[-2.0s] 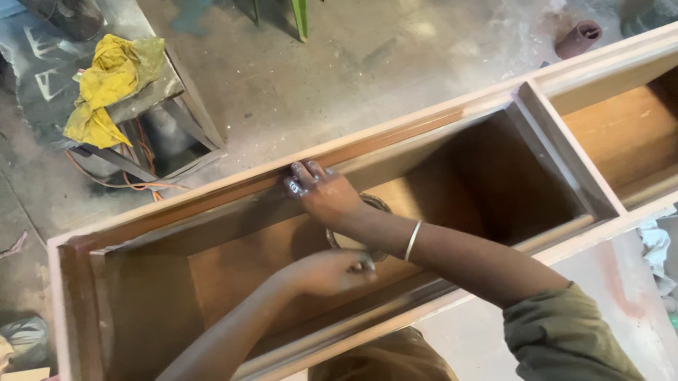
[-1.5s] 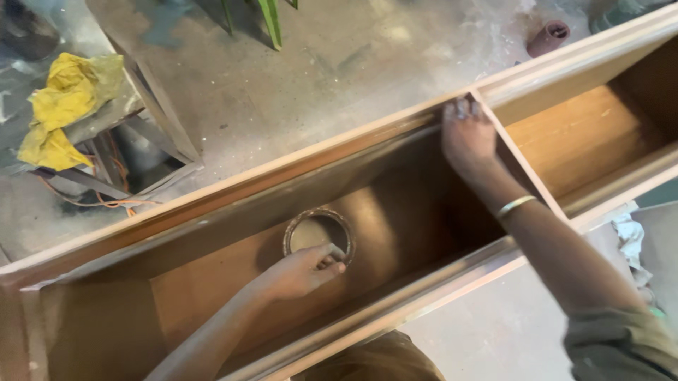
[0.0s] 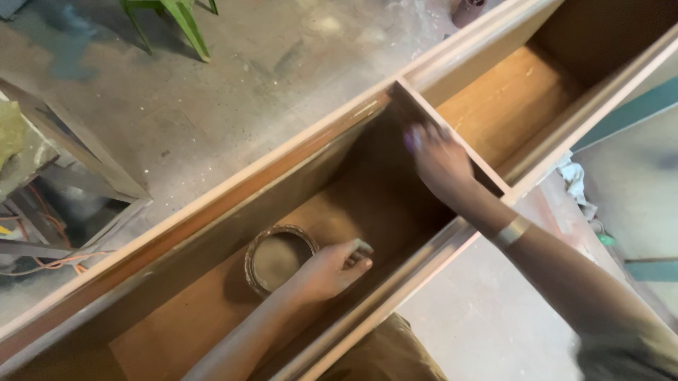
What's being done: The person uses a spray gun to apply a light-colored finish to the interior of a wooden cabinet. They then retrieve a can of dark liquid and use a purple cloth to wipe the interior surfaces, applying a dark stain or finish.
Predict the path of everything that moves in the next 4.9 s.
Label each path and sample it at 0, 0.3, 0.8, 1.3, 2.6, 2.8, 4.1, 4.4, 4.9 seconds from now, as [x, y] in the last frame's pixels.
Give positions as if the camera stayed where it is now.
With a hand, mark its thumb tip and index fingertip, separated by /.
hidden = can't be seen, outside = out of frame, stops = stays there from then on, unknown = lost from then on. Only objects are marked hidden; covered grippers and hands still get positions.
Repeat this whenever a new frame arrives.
purple wiping cloth: [413, 139] [412, 160] [486, 191] [470, 212] [495, 276] [481, 307] [454, 217] [397, 274] outside
left hand: [369, 262]/[367, 251] [369, 269]/[371, 260] [403, 274]/[401, 265] [410, 270]/[405, 258] [420, 264]/[414, 252] [412, 257]/[405, 244] [254, 311]/[234, 294] [250, 331]/[227, 315] outside
right hand: [422, 146]/[417, 132] [424, 165]/[420, 154] [474, 191]/[487, 170] [464, 217]/[468, 190] [502, 280]/[496, 269] [481, 312]/[466, 311] [463, 230]/[433, 228] [408, 287]/[377, 281] outside

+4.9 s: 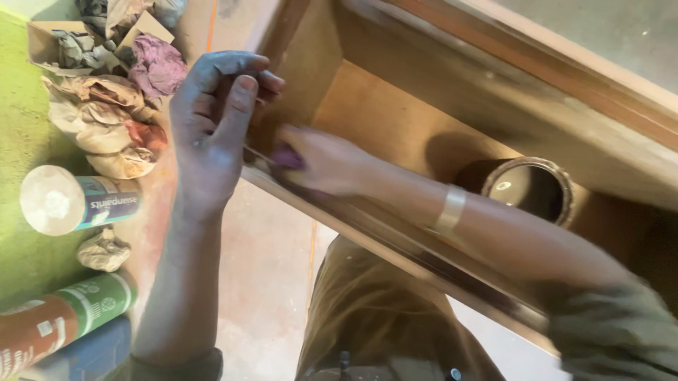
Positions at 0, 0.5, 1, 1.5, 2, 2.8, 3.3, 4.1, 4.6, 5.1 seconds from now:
purple wiping cloth: [288, 160] [267, 162] [300, 174] [311, 199] [438, 303] outside outside [398, 47] [354, 37] [312, 27]
left hand: [246, 82]/[257, 72] [197, 78]/[207, 62] [203, 89]/[215, 75] [203, 92]/[211, 76] [373, 137]/[387, 120] [507, 290]/[538, 268] [497, 296]/[524, 270] [347, 156]/[357, 130] [249, 182]/[250, 163] [220, 135]/[217, 117]
right hand: [276, 174]/[276, 149] [252, 179]/[256, 156] [289, 196]/[301, 171] [301, 213]/[301, 205] [442, 322]/[422, 267] outside outside [398, 56]/[406, 32] [305, 18]/outside [312, 38]/outside

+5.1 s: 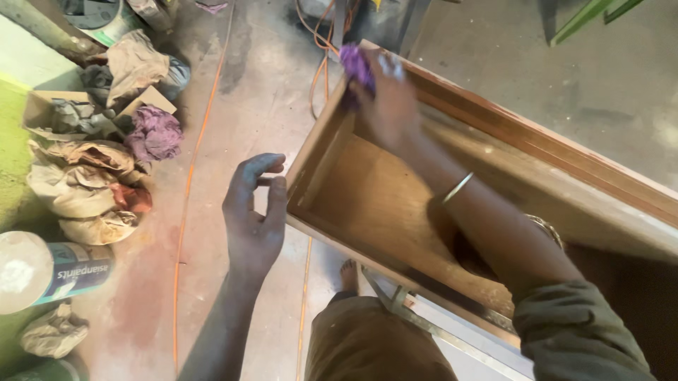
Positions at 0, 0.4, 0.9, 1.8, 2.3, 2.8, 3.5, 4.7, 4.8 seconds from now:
purple wiping cloth: [357, 66] [316, 155] [295, 178] [509, 245] [553, 248] [517, 246] [543, 238] [287, 131] [264, 125]
left hand: [278, 183]/[277, 164] [199, 178]/[201, 165] [229, 175]/[231, 161] [513, 257]/[529, 233] [539, 262]/[555, 232] [533, 284]/[544, 263] [542, 282]/[553, 262] [216, 114]/[221, 101] [205, 108]/[209, 95]
right hand: [355, 76]/[365, 36] [325, 168]/[313, 129] [319, 203]/[292, 203] [520, 249]/[517, 239] [552, 240]/[529, 224] [512, 249]/[510, 239] [541, 246]/[536, 236] [297, 162]/[280, 124] [283, 159]/[260, 118]

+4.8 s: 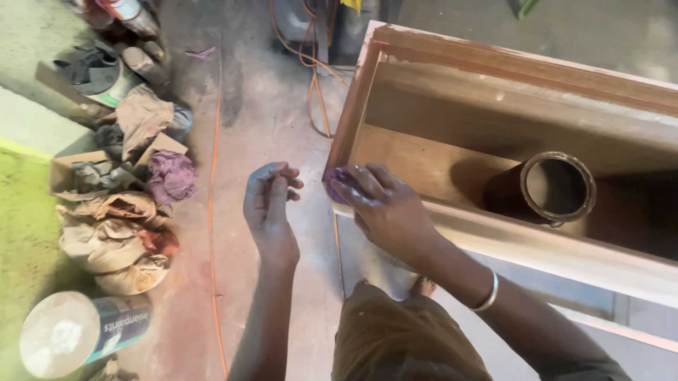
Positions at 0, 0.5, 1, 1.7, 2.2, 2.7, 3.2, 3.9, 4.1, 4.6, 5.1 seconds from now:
purple wiping cloth: [339, 184] [327, 188] [591, 281] outside outside outside outside outside outside [568, 133] [439, 110]
left hand: [281, 183]/[283, 171] [277, 168]/[282, 157] [399, 203]/[412, 192] [596, 262]/[610, 254] outside outside outside outside outside [588, 244]/[592, 223] [453, 239]/[455, 216]
right hand: [363, 211]/[337, 180] [344, 215]/[325, 184] [581, 300]/[579, 272] outside outside outside outside outside outside [538, 148]/[548, 123] [449, 133]/[438, 105]

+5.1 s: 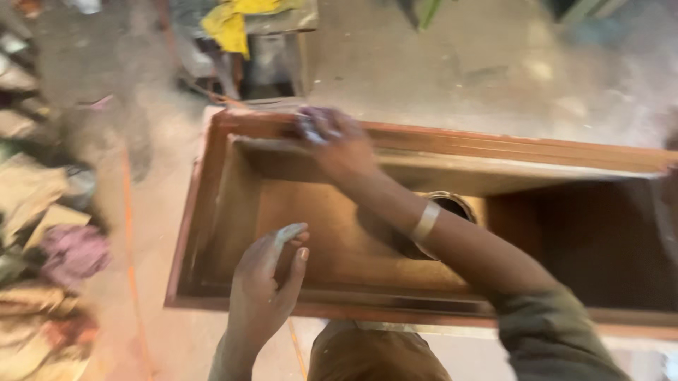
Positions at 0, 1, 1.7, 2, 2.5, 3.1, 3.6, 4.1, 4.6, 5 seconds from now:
purple wiping cloth: [311, 122] [222, 119] [230, 114] [191, 232] [197, 218] [184, 269] [442, 310] [666, 298] [407, 194] [441, 205]
left hand: [304, 252]/[302, 228] [272, 241]/[268, 218] [239, 249]/[233, 231] [174, 259]/[174, 243] [116, 280]/[113, 265] [124, 278]/[119, 255] [330, 254]/[333, 233] [460, 289]/[469, 265] [368, 264]/[365, 241] [338, 256]/[336, 236]
right hand: [327, 143]/[308, 117] [231, 129]/[208, 111] [254, 122]/[224, 99] [229, 261]/[202, 247] [213, 238]/[188, 225] [215, 305]/[183, 304] [470, 349]/[434, 326] [664, 324]/[676, 287] [403, 210]/[389, 200] [441, 198]/[423, 190]

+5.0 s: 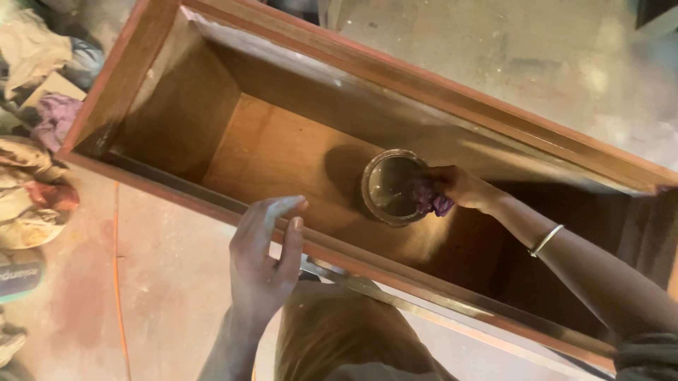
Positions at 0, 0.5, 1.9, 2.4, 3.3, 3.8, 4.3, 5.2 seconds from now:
purple wiping cloth: [429, 196] [422, 186] [394, 178] [397, 177] [396, 177] [402, 183] [415, 218] [169, 217]
left hand: [297, 218]/[299, 199] [341, 224]/[340, 201] [320, 234]/[320, 211] [320, 236]/[321, 216] [319, 223]/[316, 203] [313, 222]/[309, 203] [236, 239]/[232, 220] [74, 211]/[79, 189]
right hand: [431, 189]/[416, 177] [413, 197]/[408, 176] [390, 182]/[390, 174] [403, 180]/[414, 183] [391, 186]/[384, 177] [404, 193]/[400, 188] [420, 210]/[409, 196] [177, 217]/[165, 212]

